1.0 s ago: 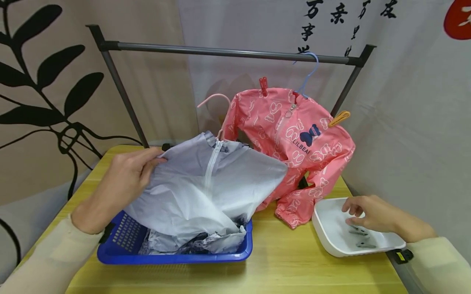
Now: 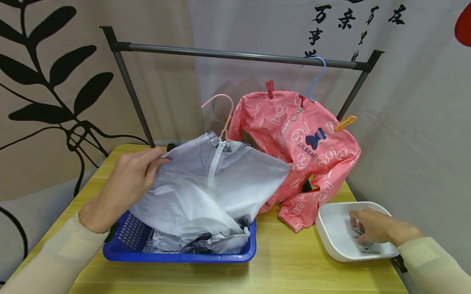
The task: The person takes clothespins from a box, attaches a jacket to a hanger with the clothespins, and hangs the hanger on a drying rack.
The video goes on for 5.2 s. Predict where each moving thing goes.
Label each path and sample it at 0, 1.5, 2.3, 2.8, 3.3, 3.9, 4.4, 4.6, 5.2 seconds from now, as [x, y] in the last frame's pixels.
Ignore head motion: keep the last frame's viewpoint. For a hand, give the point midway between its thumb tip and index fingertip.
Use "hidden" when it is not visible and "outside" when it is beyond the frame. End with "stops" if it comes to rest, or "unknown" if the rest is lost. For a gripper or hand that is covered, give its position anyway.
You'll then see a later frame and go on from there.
grey clothespin: [357, 232] [355, 223] [352, 218] [350, 212] [346, 207] [341, 200] [328, 196] [319, 192] [297, 183]
right hand: [350, 235] [346, 231] [343, 223] [339, 217] [336, 212] [332, 207] [319, 201] [310, 198] [288, 187]

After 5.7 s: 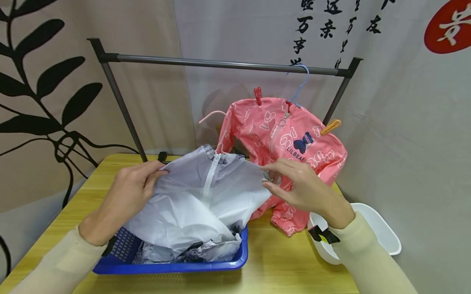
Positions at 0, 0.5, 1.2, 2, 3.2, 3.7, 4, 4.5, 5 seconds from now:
grey-white zip jacket: [199, 203] [200, 203] [199, 204] [197, 205] [192, 209] stops
pink hanger: [223, 137] [225, 137] [226, 137] [228, 131] [231, 131] [230, 135] stops
grey clothespin: [266, 176] [251, 167] [232, 159] [216, 158] [182, 156] [173, 159] [169, 162] hidden hidden
right hand: [258, 180] [245, 173] [227, 165] [208, 164] [176, 162] [167, 163] [163, 164] stops

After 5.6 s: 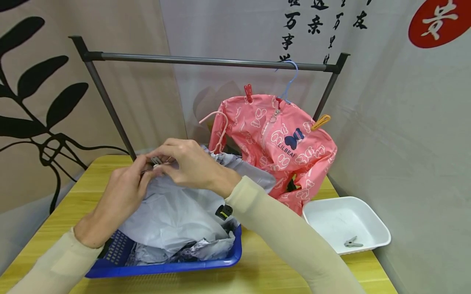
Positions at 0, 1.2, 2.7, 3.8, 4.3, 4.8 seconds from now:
pink hanger: [223, 134] [223, 135] [222, 134] [205, 130] [200, 129] [197, 129]
grey clothespin: [155, 161] [160, 167] [158, 166] [145, 163] [142, 164] [139, 164]
left hand: [152, 170] [154, 170] [154, 174] [143, 168] [140, 168] [137, 168]
right hand: [149, 163] [153, 169] [174, 184] [212, 185] [231, 185] [247, 186]

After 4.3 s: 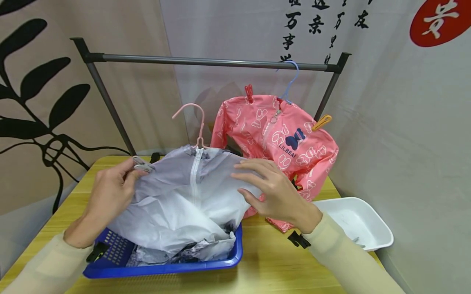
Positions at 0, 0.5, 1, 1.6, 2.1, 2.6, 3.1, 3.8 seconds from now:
right hand: [231, 185] [248, 186] [267, 187] [290, 191] [311, 193] [323, 204] [331, 220] [339, 232]

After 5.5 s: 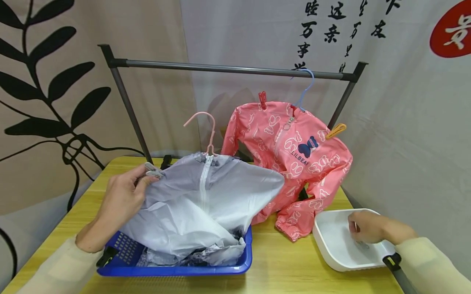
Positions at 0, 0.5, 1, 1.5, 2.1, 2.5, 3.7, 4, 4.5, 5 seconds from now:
grey clothespin: [356, 227] [347, 221] [334, 222] [326, 215] [316, 203] [313, 198] [309, 185] [307, 183] [300, 174] [291, 166]
right hand: [348, 232] [336, 226] [328, 227] [319, 218] [310, 209] [308, 204] [304, 189] [302, 183] [297, 176] [288, 165]

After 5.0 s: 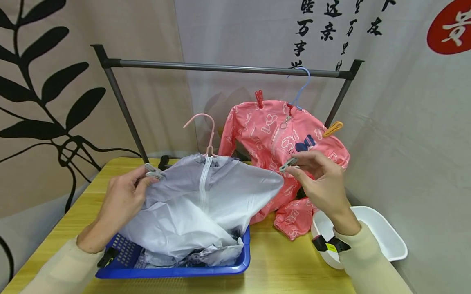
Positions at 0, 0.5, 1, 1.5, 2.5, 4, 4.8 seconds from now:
pink hanger: [212, 138] [213, 138] [214, 138] [214, 139] [213, 139] [210, 136] [220, 133]
grey clothespin: [153, 171] [154, 170] [154, 171] [155, 170] [153, 170] [151, 167] [161, 156]
grey clothespin: [288, 165] [278, 163] [265, 166] [260, 170] [260, 167] [265, 171] [271, 171]
left hand: [152, 177] [152, 176] [152, 176] [152, 176] [150, 175] [149, 174] [125, 174]
right hand: [286, 164] [276, 162] [265, 164] [258, 166] [257, 164] [260, 182] [264, 182]

